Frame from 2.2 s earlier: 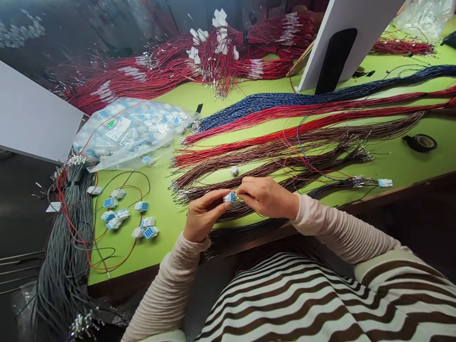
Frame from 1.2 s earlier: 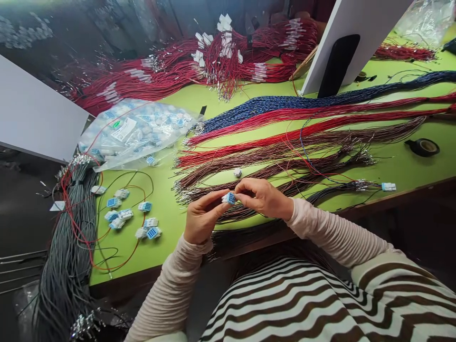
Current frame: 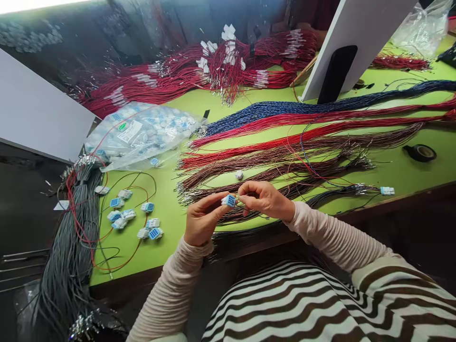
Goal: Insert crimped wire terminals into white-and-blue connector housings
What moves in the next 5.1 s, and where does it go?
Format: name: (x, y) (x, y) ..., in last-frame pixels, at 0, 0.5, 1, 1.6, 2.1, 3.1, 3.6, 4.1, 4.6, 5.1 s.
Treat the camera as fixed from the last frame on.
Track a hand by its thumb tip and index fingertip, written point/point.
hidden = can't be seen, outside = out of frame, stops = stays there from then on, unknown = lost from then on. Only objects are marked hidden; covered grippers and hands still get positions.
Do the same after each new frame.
white-and-blue connector housing: (229, 200) (231, 201) (230, 203) (232, 202) (233, 186) (237, 183) (237, 183) (235, 189) (237, 192) (238, 195)
blue crimped wire: hidden hidden hidden hidden hidden (287, 103) (210, 112) (305, 148) stops
left hand: (230, 207)/(227, 193) (231, 209)/(229, 195) (230, 208)/(227, 194) (233, 209)/(230, 195) (234, 190)/(233, 181) (237, 184)/(237, 179) (239, 183)/(239, 175) (233, 183)/(236, 184) (243, 188)/(244, 187) (243, 188)/(241, 189)
right hand: (236, 201)/(238, 202) (237, 202)/(238, 204) (238, 201)/(240, 203) (237, 203)/(238, 204) (258, 178)/(251, 172) (286, 105)/(283, 100) (208, 119)/(214, 126) (246, 179)/(241, 177) (255, 181)/(255, 184) (253, 185)/(246, 179)

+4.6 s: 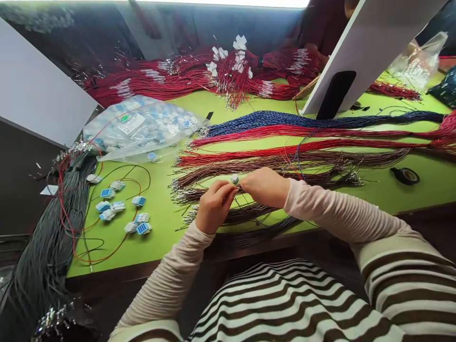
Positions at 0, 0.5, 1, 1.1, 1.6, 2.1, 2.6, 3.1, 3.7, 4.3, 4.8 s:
white-and-blue connector housing: (231, 196) (232, 199) (233, 201) (233, 202) (231, 197) (237, 194) stops
right hand: (250, 187)/(249, 190) (248, 191)/(242, 184) (244, 194)/(243, 192) (242, 193)/(242, 193) (246, 187)/(241, 189) (245, 190)/(244, 190) (249, 191)/(247, 193) (248, 191)/(246, 194) (245, 191)/(246, 193) (243, 191)/(244, 193) (242, 192)/(242, 193)

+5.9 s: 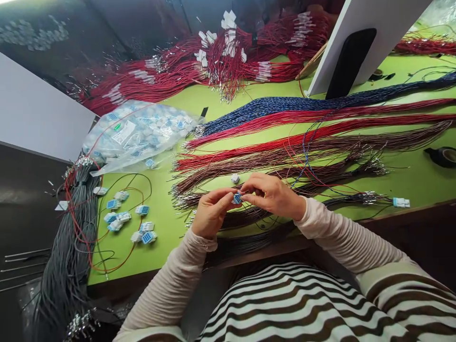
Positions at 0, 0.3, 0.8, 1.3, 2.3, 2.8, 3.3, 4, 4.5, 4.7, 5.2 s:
white-and-blue connector housing: (237, 199) (238, 199) (239, 202) (239, 197) (239, 198) (238, 198) (237, 200) (227, 203) (230, 209) (230, 211) (232, 213)
left hand: (234, 195)/(235, 191) (235, 197)/(236, 192) (236, 195)/(238, 193) (237, 198)/(236, 188) (242, 204)/(239, 191) (240, 204)/(238, 192) (239, 205)/(237, 193) (227, 205)/(227, 197) (232, 215)/(235, 205) (232, 215)/(235, 204) (233, 219)/(236, 209)
right hand: (242, 197)/(242, 195) (242, 194)/(242, 196) (242, 194)/(241, 195) (247, 189)/(251, 193) (243, 194)/(246, 197) (243, 195)/(244, 198) (242, 196)/(243, 199) (256, 183)/(252, 184) (259, 187)/(256, 185) (257, 185)/(258, 185) (241, 185)/(241, 184)

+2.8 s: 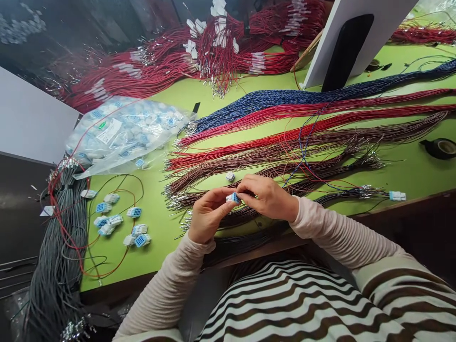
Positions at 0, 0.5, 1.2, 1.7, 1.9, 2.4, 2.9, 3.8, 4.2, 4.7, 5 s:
white-and-blue connector housing: (233, 198) (232, 199) (222, 203) (225, 209) (226, 211) (227, 213) (226, 213) (225, 209) (225, 209) (224, 203) (221, 201)
brown crimped wire: hidden hidden hidden hidden hidden (237, 178) (238, 178) (238, 173) (210, 191) (230, 182) (229, 185)
left hand: (236, 204)/(233, 191) (235, 204)/(232, 193) (222, 206)/(221, 197) (228, 215)/(231, 204) (228, 215)/(231, 203) (229, 219)/(232, 209) (228, 218)/(232, 209) (227, 215)/(231, 203) (228, 214)/(230, 201) (223, 209)/(226, 196) (221, 205)/(223, 194)
right hand: (239, 194)/(240, 198) (237, 196)/(238, 199) (251, 181)/(247, 182) (255, 185)/(252, 184) (253, 183)/(254, 183) (237, 183)/(237, 182) (239, 184)/(241, 184) (242, 174)/(237, 175) (213, 191)/(212, 195) (229, 185)/(226, 184) (231, 188)/(227, 188)

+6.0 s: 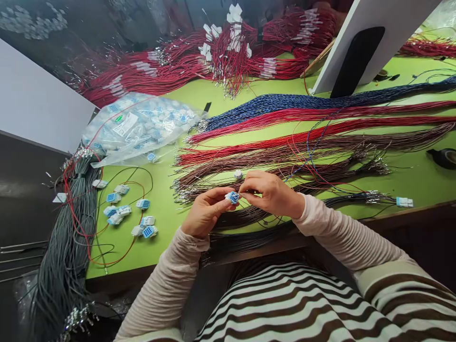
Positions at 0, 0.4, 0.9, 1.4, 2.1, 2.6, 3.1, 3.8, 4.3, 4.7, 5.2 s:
white-and-blue connector housing: (232, 198) (232, 197) (232, 198) (232, 197) (233, 199) (234, 200) (236, 201) (238, 207) (236, 200) stops
red crimped wire: hidden hidden hidden hidden hidden hidden hidden (191, 158) (245, 140) (244, 128) (203, 126)
left hand: (233, 201)/(233, 190) (232, 200)/(233, 191) (232, 201)/(233, 191) (235, 202)/(233, 190) (237, 203)/(235, 191) (236, 206)/(235, 193) (238, 204)/(240, 195) (244, 209)/(246, 201) (237, 202)/(240, 195) stops
right hand: (241, 193)/(240, 197) (240, 193)/(240, 197) (240, 195)/(240, 200) (240, 194)/(242, 197) (237, 198)/(238, 201) (237, 199)/(237, 203) (246, 154)/(238, 144) (190, 172)/(195, 175) (248, 139)/(248, 142) (246, 128)/(249, 132) (210, 129)/(209, 135)

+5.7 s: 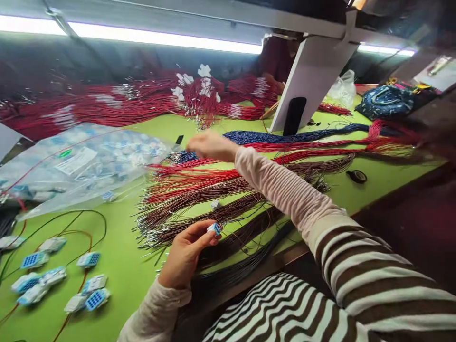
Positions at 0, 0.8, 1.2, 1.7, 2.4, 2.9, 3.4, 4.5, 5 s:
red crimped wire: (189, 149) (211, 196) (215, 192) (185, 202) (222, 212) (222, 214) (222, 215) (220, 223) (218, 225)
right hand: (188, 135)/(194, 144) (224, 204)/(211, 196) (217, 197)/(210, 198) (189, 205)/(187, 206) (225, 213)/(220, 214) (223, 213)/(224, 214) (223, 216)/(226, 218) (219, 221)/(220, 225) (217, 225)/(220, 228)

